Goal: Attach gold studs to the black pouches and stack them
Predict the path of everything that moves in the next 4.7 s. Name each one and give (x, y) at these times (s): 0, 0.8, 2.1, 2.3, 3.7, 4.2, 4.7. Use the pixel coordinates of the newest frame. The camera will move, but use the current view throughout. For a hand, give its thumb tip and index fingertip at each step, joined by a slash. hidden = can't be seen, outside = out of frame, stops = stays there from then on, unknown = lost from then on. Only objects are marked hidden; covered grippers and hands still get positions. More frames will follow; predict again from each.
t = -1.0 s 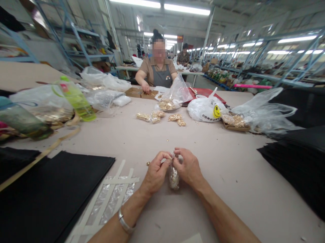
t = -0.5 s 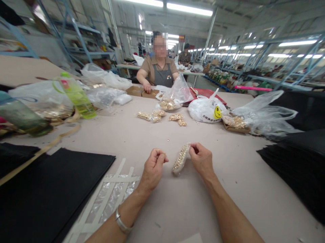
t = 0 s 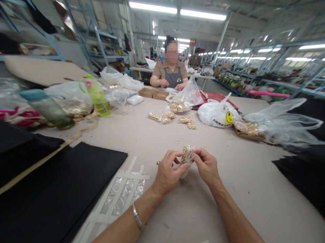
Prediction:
pack of gold dome studs: (185, 161) (181, 160) (182, 157) (191, 166) hidden hidden (189, 164)
small clear plastic bag: (186, 159) (181, 160) (182, 157) (191, 165) hidden hidden (189, 164)
left hand: (187, 165)/(185, 156) (182, 159)/(181, 162) (191, 170)/(187, 175) (193, 175)/(189, 179) unknown
right hand: (192, 154)/(190, 154) (185, 162)/(187, 149) (193, 159)/(190, 159) (201, 155)/(198, 151) unknown

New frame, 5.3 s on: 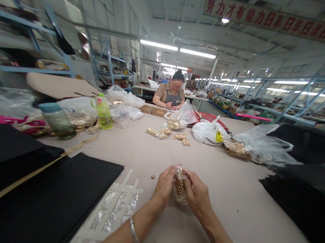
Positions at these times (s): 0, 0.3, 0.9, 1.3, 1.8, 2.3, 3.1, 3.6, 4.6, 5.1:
pack of gold dome studs: (180, 184) (187, 187) (179, 177) (168, 193) (168, 193) (165, 208) (163, 190) (166, 191) (173, 196) (147, 154)
small clear plastic bag: (180, 184) (184, 174) (184, 161) (195, 151) (224, 168) stops
bunch of small flat gold stud backs: (186, 142) (186, 142) (186, 142) (186, 142) (186, 142) (186, 142) (186, 142) (186, 142) (189, 157) (180, 180)
small clear plastic bag: (186, 142) (186, 142) (186, 142) (186, 142) (186, 142) (186, 142) (186, 142) (186, 142) (189, 157) (181, 180)
left hand: (175, 167)/(180, 166) (179, 163)/(183, 166) (179, 154)/(187, 158) (172, 155)/(180, 160) (175, 157)/(177, 158) (159, 155)/(158, 157) (147, 175)/(151, 174) (169, 164)/(171, 167) (176, 210)/(177, 194) (153, 159)/(155, 152)
right hand: (186, 179)/(181, 171) (189, 169)/(187, 176) (194, 159)/(190, 163) (207, 147)/(204, 150) (208, 181)/(208, 168) (167, 225)/(165, 199) (167, 195)/(166, 180) (187, 152)/(188, 150) (193, 157)/(194, 163) (189, 176)/(191, 186)

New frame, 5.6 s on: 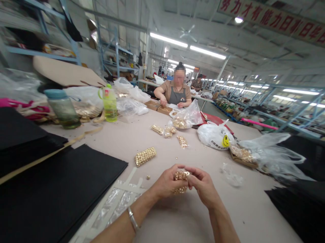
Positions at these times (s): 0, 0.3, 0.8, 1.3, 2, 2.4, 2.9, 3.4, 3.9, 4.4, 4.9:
bunch of small flat gold stud backs: (181, 182) (181, 182) (178, 204) (180, 193) (183, 188) (184, 189) (180, 189) (183, 181) (183, 176) (182, 178) (184, 182)
small clear plastic bag: (181, 182) (181, 181) (180, 204) (181, 193) (184, 187) (184, 186) (180, 189) (183, 182) (184, 174) (184, 174) (188, 170)
left hand: (189, 183)/(189, 172) (184, 172)/(186, 177) (188, 189)/(182, 200) (185, 177)/(178, 188) (181, 174)/(182, 184) (182, 173)/(182, 183) (182, 172)/(182, 174) (182, 173)/(181, 178) (177, 187)/(186, 167) (183, 191)/(187, 174) (182, 189)/(188, 173)
right hand: (186, 175)/(182, 171) (190, 172)/(191, 176) (183, 188)/(191, 200) (185, 175)/(184, 186) (192, 165)/(191, 177) (198, 163)/(193, 170) (188, 207)/(181, 190) (192, 188)/(187, 184) (193, 170)/(189, 168) (194, 168)/(191, 165) (196, 167)/(192, 164)

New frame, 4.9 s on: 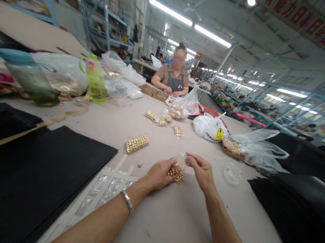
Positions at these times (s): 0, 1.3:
small clear plastic bag: (181, 161) (182, 153)

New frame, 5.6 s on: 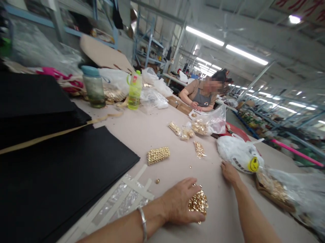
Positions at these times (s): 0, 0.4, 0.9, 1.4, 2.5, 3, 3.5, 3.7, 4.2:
pack of gold dome studs: (158, 155) (158, 155) (158, 155) (158, 155) (154, 160) (155, 163) (161, 157) (165, 152) (166, 140)
left hand: (205, 226)/(202, 189) (205, 224)/(204, 190) (191, 176)/(196, 176) (158, 167)/(160, 165) unknown
right hand: (219, 163)/(219, 163) (213, 168)/(207, 164) (186, 178)/(179, 173) (177, 213)/(175, 205) (162, 160)/(162, 150) (158, 157)/(162, 159) (162, 157)/(166, 149) (166, 155)/(164, 146) (168, 148)/(171, 139)

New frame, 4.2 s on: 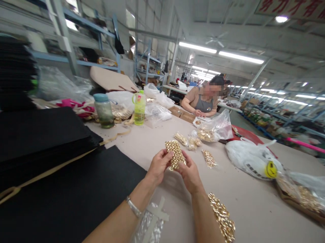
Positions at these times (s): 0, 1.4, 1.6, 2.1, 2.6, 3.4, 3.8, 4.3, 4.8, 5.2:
pack of gold dome studs: (175, 155) (181, 164) (175, 166) (171, 170) (171, 172) (171, 172) (166, 165) (168, 166) (169, 168) (169, 169)
left hand: (175, 152)/(173, 152) (182, 158)/(182, 157) (177, 155)/(179, 158) (174, 155)/(174, 163) (174, 155)/(176, 161) (176, 157)/(176, 162) (168, 152)/(169, 157) (169, 152)/(169, 158) (172, 153)/(173, 158) (174, 154)/(174, 158)
right hand: (177, 162)/(179, 152) (186, 153)/(182, 157) (183, 154)/(180, 157) (180, 156)/(178, 165) (179, 155)/(176, 163) (180, 155)/(178, 164) (174, 157)/(171, 159) (174, 157)/(171, 164) (178, 156)/(173, 162) (177, 157)/(174, 163)

